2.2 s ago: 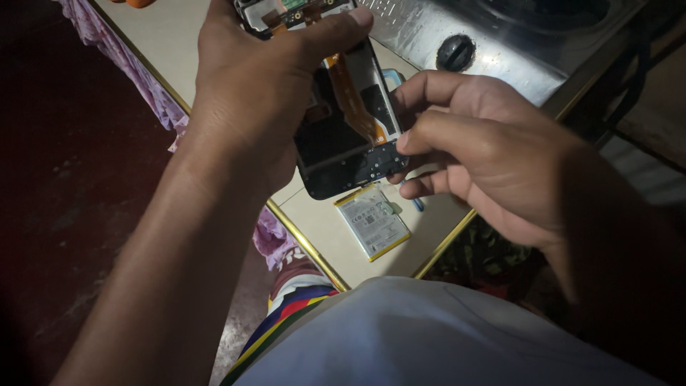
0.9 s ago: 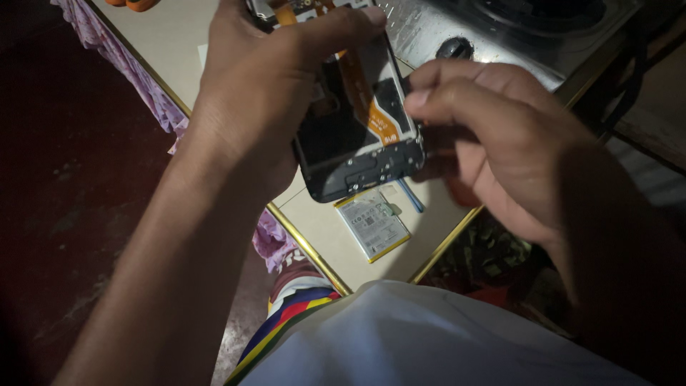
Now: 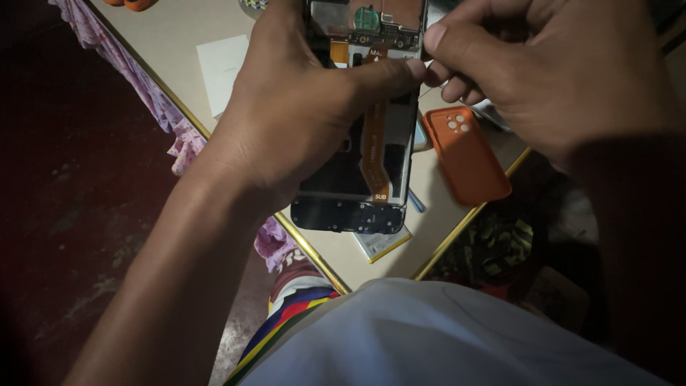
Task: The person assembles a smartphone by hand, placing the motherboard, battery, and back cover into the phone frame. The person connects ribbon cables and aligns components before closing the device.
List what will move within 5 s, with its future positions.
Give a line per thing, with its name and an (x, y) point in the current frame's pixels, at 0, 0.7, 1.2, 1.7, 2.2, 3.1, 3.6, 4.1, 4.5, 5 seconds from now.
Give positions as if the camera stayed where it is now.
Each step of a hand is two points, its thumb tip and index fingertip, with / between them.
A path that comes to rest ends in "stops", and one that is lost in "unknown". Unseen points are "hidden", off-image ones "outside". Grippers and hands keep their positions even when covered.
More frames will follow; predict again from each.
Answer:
opened smartphone frame with orange ribbon cables: (359, 113) (310, 159) (288, 177) (211, 167) (225, 168) (243, 164) (243, 157) (248, 156) (252, 150) (252, 152)
left hand: (404, 70)/(382, 16) (320, 120)/(312, 100) (274, 161)/(285, 132) (195, 152)/(208, 119) (200, 157)/(210, 131) (216, 134)/(226, 123) (200, 117)/(230, 122) (212, 128)/(231, 124) (203, 89)/(242, 91) (203, 105)/(235, 104)
right hand: (435, 30)/(436, 49) (440, 153)/(430, 154) (389, 203)/(386, 192) (372, 218)/(369, 204) (369, 211)/(366, 199) (376, 205)/(373, 200) (377, 203)/(372, 199) stops

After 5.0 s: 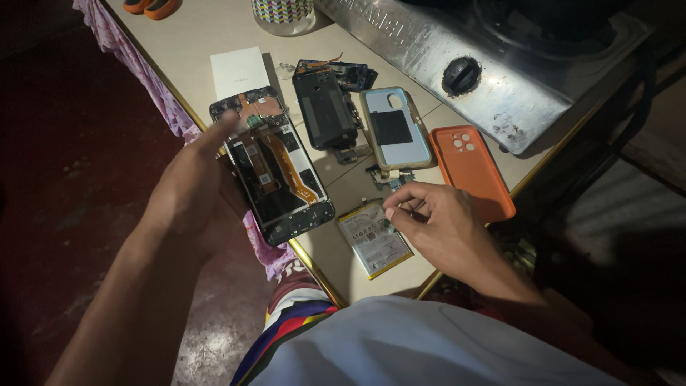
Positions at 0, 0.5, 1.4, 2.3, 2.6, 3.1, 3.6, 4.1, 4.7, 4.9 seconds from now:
opened smartphone frame with orange ribbon cables: (272, 165) (269, 165) (270, 166) (267, 173) (265, 173) (268, 176) (272, 181) (276, 185) (272, 189) (268, 192)
light blue phone case with beige rim: (397, 128) (397, 128) (397, 128) (396, 126) (397, 125) (396, 142) (395, 147) (392, 156) stops
small black battery with white label: (391, 128) (391, 128) (391, 128) (391, 128) (391, 128) (391, 128) (388, 135) (393, 142) (401, 79) (374, 70)
left hand: (230, 120)/(258, 119) (216, 123)/(250, 127) (215, 116)/(256, 124) (245, 123)/(273, 139) (235, 129)/(267, 148) (235, 133)/(268, 150) (204, 129)/(265, 137) (215, 134)/(270, 140) (216, 139)/(260, 145) (207, 146)/(252, 145)
right hand: (392, 215)/(387, 211) (427, 198)/(425, 190) (417, 212)/(412, 185) (416, 177)/(419, 150) (421, 167)/(422, 161) (408, 185)/(407, 180) (389, 159)/(395, 113) (398, 158)/(404, 122) (414, 70)/(415, 53) (389, 63)/(390, 44)

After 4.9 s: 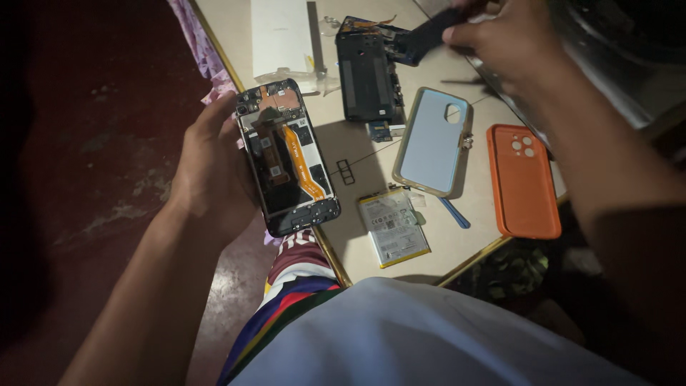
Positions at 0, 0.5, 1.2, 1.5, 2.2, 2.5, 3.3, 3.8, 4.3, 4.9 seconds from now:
opened smartphone frame with orange ribbon cables: (287, 157) (282, 156) (290, 150) (300, 153) (301, 154) (281, 150) (250, 149) (255, 151) (275, 154) (283, 155)
large silver battery with yellow edges: (393, 227) (393, 227) (393, 227) (390, 222) (433, 176) (457, 188) (412, 245) stops
small black battery with white label: (431, 34) (391, 54) (367, 86) stops
left hand: (228, 96)/(277, 101) (224, 96)/(281, 98) (233, 90)/(283, 100) (246, 90)/(296, 103) (250, 89)/(297, 109) (244, 82)/(291, 89) (193, 96)/(262, 91) (200, 97)/(269, 96) (221, 107)/(275, 106) (233, 112)/(276, 124)
right hand: (446, 28)/(453, 4) (416, 57)/(409, 49) (418, 188)/(428, 184) (406, 206)/(415, 205) (468, 167)/(457, 151) (486, 181)/(464, 162) (429, 223)/(424, 214) (420, 220)/(419, 206) (415, 235)/(420, 207) (428, 203)/(436, 177)

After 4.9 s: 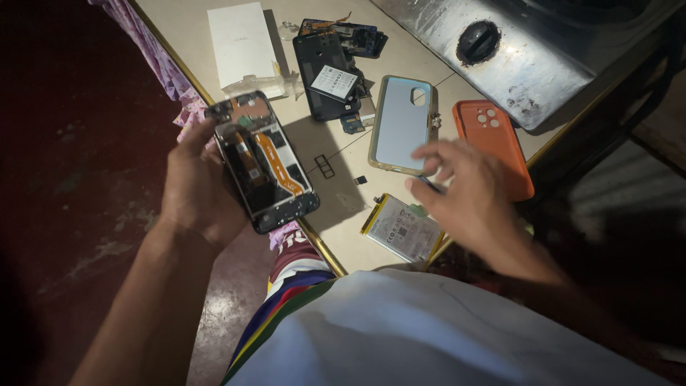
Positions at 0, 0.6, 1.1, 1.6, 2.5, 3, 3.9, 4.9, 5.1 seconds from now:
opened smartphone frame with orange ribbon cables: (263, 162) (275, 163) (273, 148) (267, 157) (277, 157) (274, 156) (298, 152) (350, 139) (353, 140)
light blue phone case with beige rim: (403, 124) (415, 91) (405, 83) stops
blue-green motherboard: hidden (395, 150) (395, 150) (395, 150) (389, 141) (392, 108) (419, 124) (419, 111) (422, 104)
left hand: (207, 125)/(252, 133) (224, 117)/(268, 133) (209, 99)/(265, 112) (203, 109)/(254, 122) (220, 112)/(267, 124) (216, 108)/(266, 119) (288, 108)/(293, 102) (368, 114)/(374, 123) (371, 118)/(380, 120)
right hand: (410, 189)/(414, 164) (454, 130)/(456, 121) (406, 160)/(394, 131) (389, 141)/(392, 133) (400, 167)/(389, 133) (417, 107)/(414, 111) (478, 117)/(470, 142) (478, 112)/(463, 120) (487, 110)/(472, 117)

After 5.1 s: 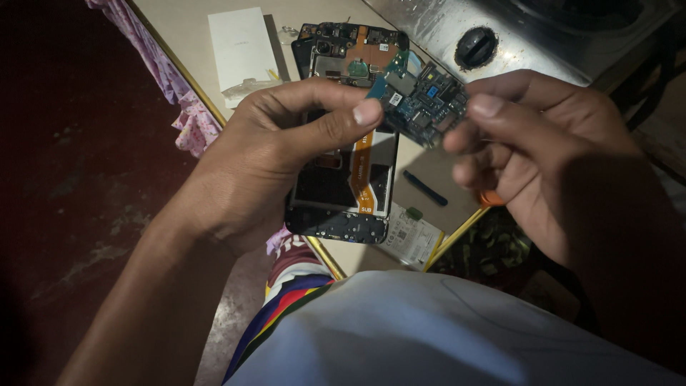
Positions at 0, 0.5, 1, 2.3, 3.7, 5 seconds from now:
opened smartphone frame with orange ribbon cables: (350, 137) (358, 146) (333, 139) (260, 119) (378, 122) (400, 151)
blue-green motherboard: (418, 102) (415, 106) (444, 102) (419, 104) hidden hidden
left hand: (367, 115)/(377, 118) (379, 140)/(389, 124) (331, 106)/(321, 75) (229, 81)/(251, 72) (368, 99)/(364, 62) (369, 90)/(393, 71)
right hand: (481, 109)/(467, 115) (465, 123)/(464, 111) (486, 112)/(483, 95) (392, 171)/(389, 158) (383, 73)/(368, 70) (420, 93)/(392, 62)

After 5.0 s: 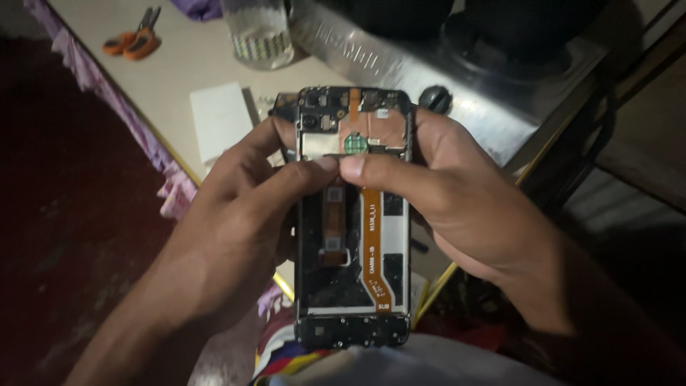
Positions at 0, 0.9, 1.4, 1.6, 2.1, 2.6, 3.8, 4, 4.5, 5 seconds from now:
opened smartphone frame with orange ribbon cables: (353, 214) (345, 177) (366, 177) (369, 160) (378, 159) (381, 159) (370, 165) (371, 170) (373, 150) (368, 150)
left hand: (317, 170)/(341, 147) (306, 119)/(310, 103) (325, 118)/(332, 92) (326, 110)/(340, 71) (323, 100)/(351, 67) (329, 106)/(347, 99) (324, 101)/(336, 102) (328, 111)/(336, 106) (326, 88)/(343, 80) (320, 92)/(344, 69)
right hand: (360, 168)/(339, 141) (352, 114)/(330, 109) (366, 116)/(342, 98) (373, 105)/(349, 83) (375, 96)/(349, 84) (377, 96)/(351, 90) (370, 106)/(346, 104) (370, 113)/(344, 110) (366, 99)/(340, 94) (361, 98)/(335, 91)

